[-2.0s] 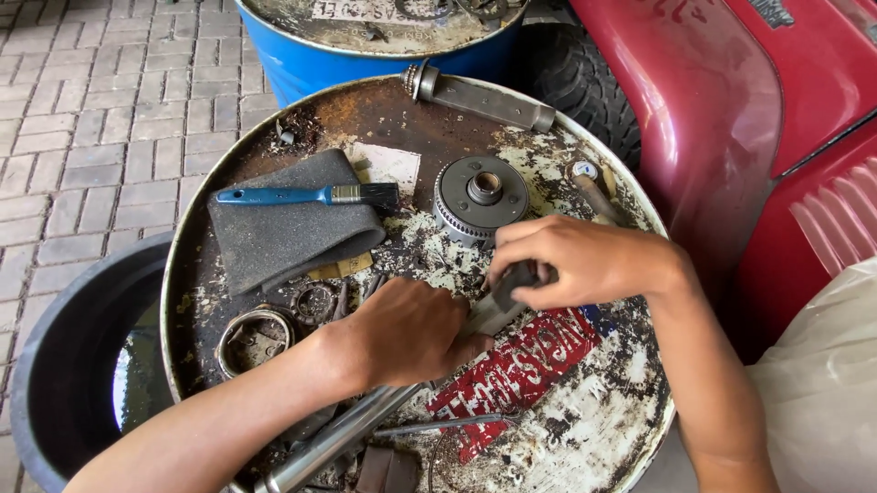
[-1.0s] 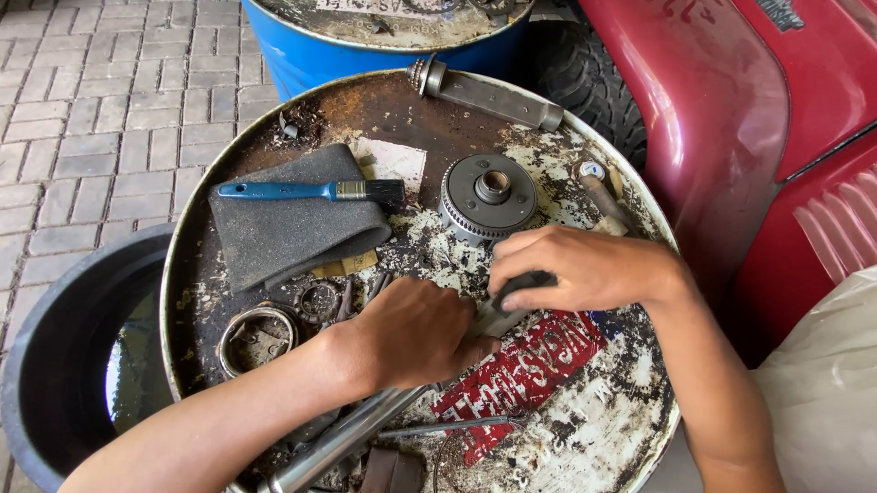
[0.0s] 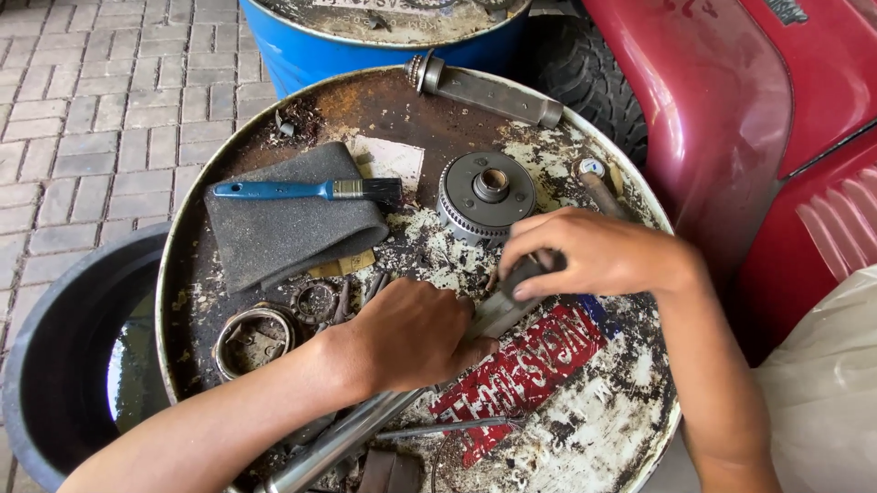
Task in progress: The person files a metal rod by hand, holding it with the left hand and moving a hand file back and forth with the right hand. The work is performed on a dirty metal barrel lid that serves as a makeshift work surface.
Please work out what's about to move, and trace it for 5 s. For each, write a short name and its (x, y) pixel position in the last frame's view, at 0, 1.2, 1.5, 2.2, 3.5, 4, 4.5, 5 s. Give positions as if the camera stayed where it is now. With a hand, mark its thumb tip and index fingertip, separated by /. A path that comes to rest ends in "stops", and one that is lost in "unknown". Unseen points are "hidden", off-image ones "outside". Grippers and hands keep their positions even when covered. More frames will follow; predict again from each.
small dark abrasive file piece: (523, 275) (512, 273) (525, 273) (531, 280) (533, 270) (535, 271) (521, 287) (511, 306)
left hand: (492, 342)/(445, 342) (493, 338)/(446, 339) (491, 344)/(444, 348) (487, 353)/(446, 345) (485, 364)/(446, 339) stops
right hand: (520, 294)/(506, 285) (501, 292)/(491, 281) (515, 287)/(509, 275) (519, 292)/(513, 285) (531, 287)/(516, 281) (521, 294)/(504, 290) (507, 308)/(493, 306) (500, 322)/(491, 320)

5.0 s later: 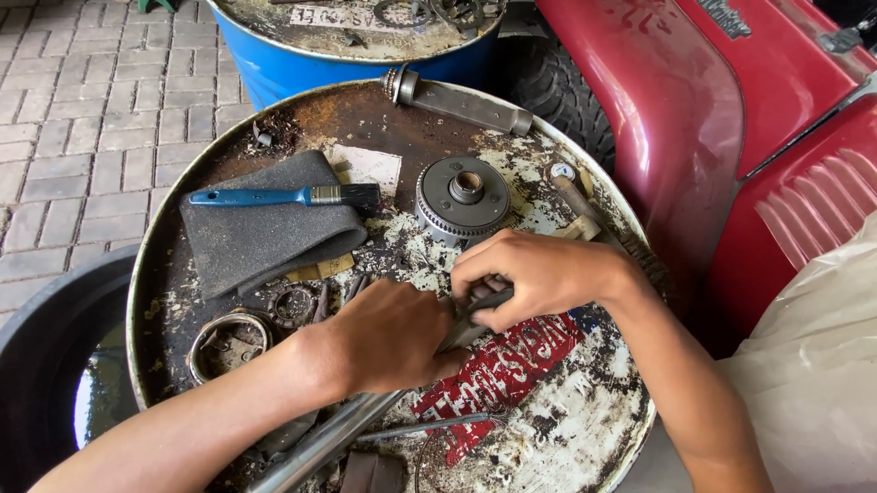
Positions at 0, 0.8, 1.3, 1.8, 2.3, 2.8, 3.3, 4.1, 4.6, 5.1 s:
small dark abrasive file piece: (488, 301) (478, 289) (480, 284) (502, 268) (512, 267) (499, 272) (482, 287) (489, 270) (492, 282) (494, 289)
right hand: (478, 317)/(469, 316) (469, 310)/(464, 305) (474, 307)/(475, 297) (500, 291)/(498, 273) (505, 289)/(507, 270) (487, 298)/(489, 281) (472, 307)/(474, 295) (475, 296)/(471, 284) (488, 298)/(481, 295) (493, 305)/(499, 307)

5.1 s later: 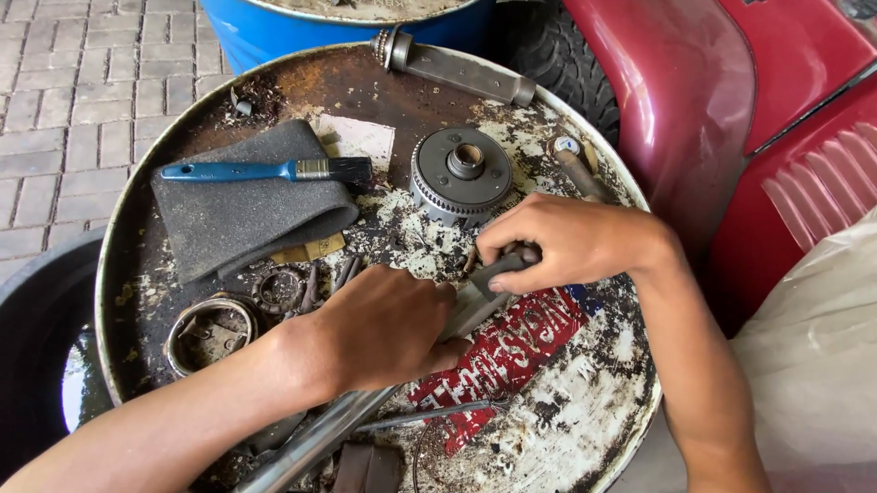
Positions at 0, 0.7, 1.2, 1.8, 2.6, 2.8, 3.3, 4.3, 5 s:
small dark abrasive file piece: (497, 270) (508, 263) (493, 276) (499, 258) (513, 276) (528, 254) (517, 253) (519, 248) (509, 258)
left hand: (468, 346)/(434, 321) (466, 347)/(430, 325) (467, 354)/(422, 343) (469, 350)/(438, 332) (473, 345)/(429, 334) (469, 352)/(432, 338) (468, 350)/(430, 335) (466, 354)/(427, 337) (468, 347)/(432, 318)
right hand: (496, 287)/(502, 289) (502, 283)/(502, 283) (485, 302)/(492, 293) (501, 274)/(506, 273) (506, 282)/(512, 288) (520, 267)/(517, 271) (507, 266)/(511, 258) (514, 266)/(513, 258) (505, 279)/(493, 272)

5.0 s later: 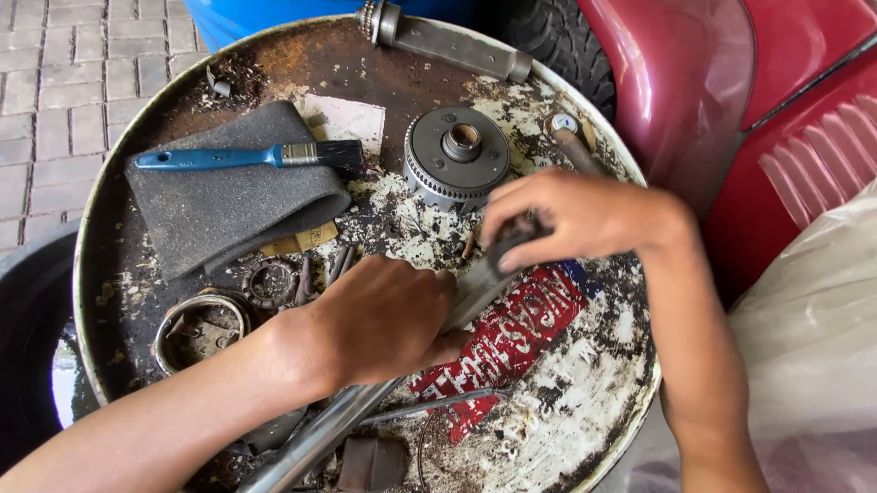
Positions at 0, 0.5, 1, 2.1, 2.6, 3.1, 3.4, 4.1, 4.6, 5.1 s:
small dark abrasive file piece: (508, 248) (517, 246) (503, 248) (519, 242) (522, 239) (510, 251) (522, 238) (505, 258) (527, 241) (523, 246)
right hand: (504, 270)/(491, 262) (511, 262)/(491, 252) (495, 274)/(478, 260) (512, 260)/(493, 241) (512, 276)/(494, 251) (496, 289)/(480, 268) (515, 271)/(505, 256) (495, 291)/(484, 283) (516, 270)/(506, 256) (511, 274)/(502, 255)

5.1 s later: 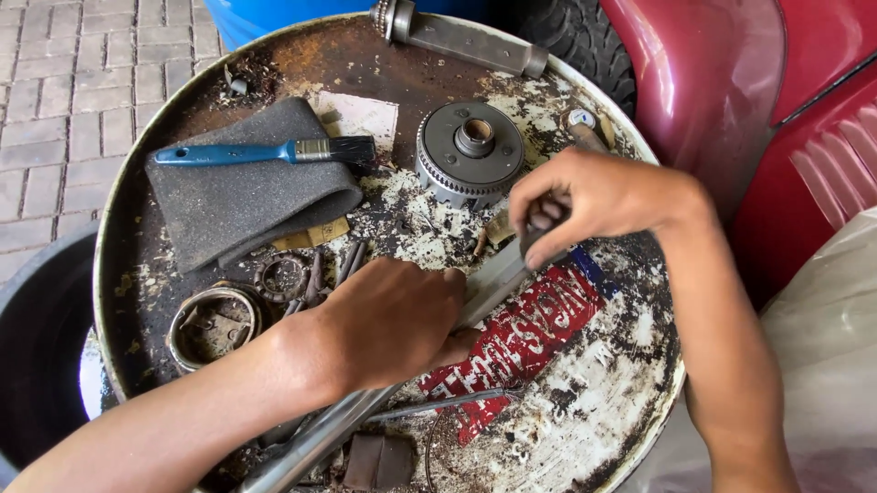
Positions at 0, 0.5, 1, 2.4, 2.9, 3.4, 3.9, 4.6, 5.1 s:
long shiny metal rod: (400, 362) (402, 362) (402, 361) (397, 364) (399, 364) (400, 364) (399, 364) (414, 357) (423, 356)
small dark abrasive file piece: (537, 238) (518, 251) (495, 276) (499, 267) (514, 252) (545, 236) (503, 260) (525, 232) (507, 227)
left hand: (479, 337)/(443, 310) (475, 336)/(439, 309) (478, 336)/(441, 304) (485, 336)/(443, 320) (487, 337)/(443, 320) (487, 338)/(446, 314) (480, 339)/(440, 324) (482, 344)/(445, 317) (486, 353)/(441, 320)
right hand: (524, 266)/(515, 247) (510, 282)/(507, 266) (490, 305)/(480, 289) (496, 294)/(480, 273) (500, 279)/(506, 272) (528, 262)/(526, 254) (506, 281)/(510, 280) (523, 260)/(504, 252) (485, 229)/(473, 232)

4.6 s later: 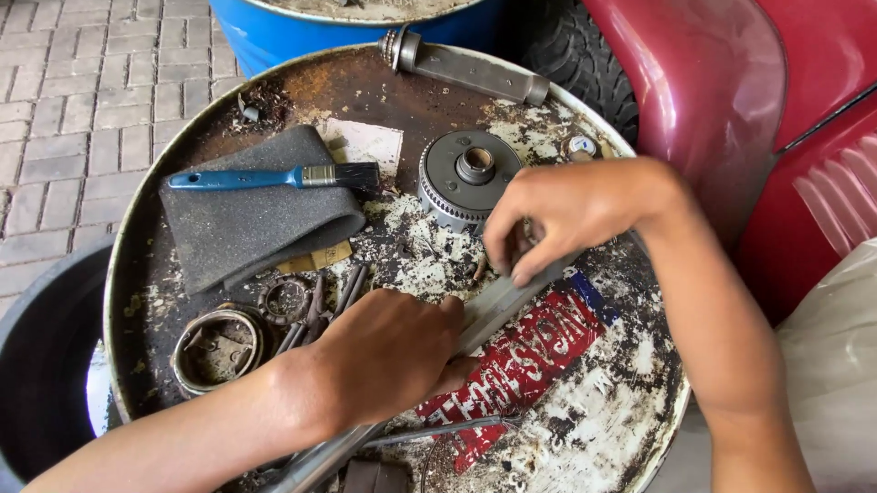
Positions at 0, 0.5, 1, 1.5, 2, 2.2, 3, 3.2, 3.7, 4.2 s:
long shiny metal rod: (412, 382) (421, 381) (397, 369) (395, 369) (392, 371) (392, 372) (392, 371) (387, 373) stops
small dark abrasive file piece: (523, 260) (504, 257) (505, 276) (511, 280) (502, 286) (493, 299) (493, 292) (485, 298) (509, 288) (503, 286)
left hand: (480, 370)/(444, 341) (484, 380)/(440, 344) (442, 370)/(412, 341) (447, 384)/(418, 334) (452, 377)/(419, 342) (449, 385)/(423, 343) (445, 383)/(424, 341) (448, 382)/(418, 349) (446, 399)/(423, 347) (440, 402)/(422, 335)
right hand: (521, 288)/(503, 279) (483, 259)/(471, 260) (509, 272)/(488, 270) (515, 287)/(499, 283) (500, 297)/(504, 295) (495, 324)/(495, 309) (504, 310)/(500, 296) (489, 320)/(489, 301) (514, 300)/(514, 284) (506, 303)/(508, 288)

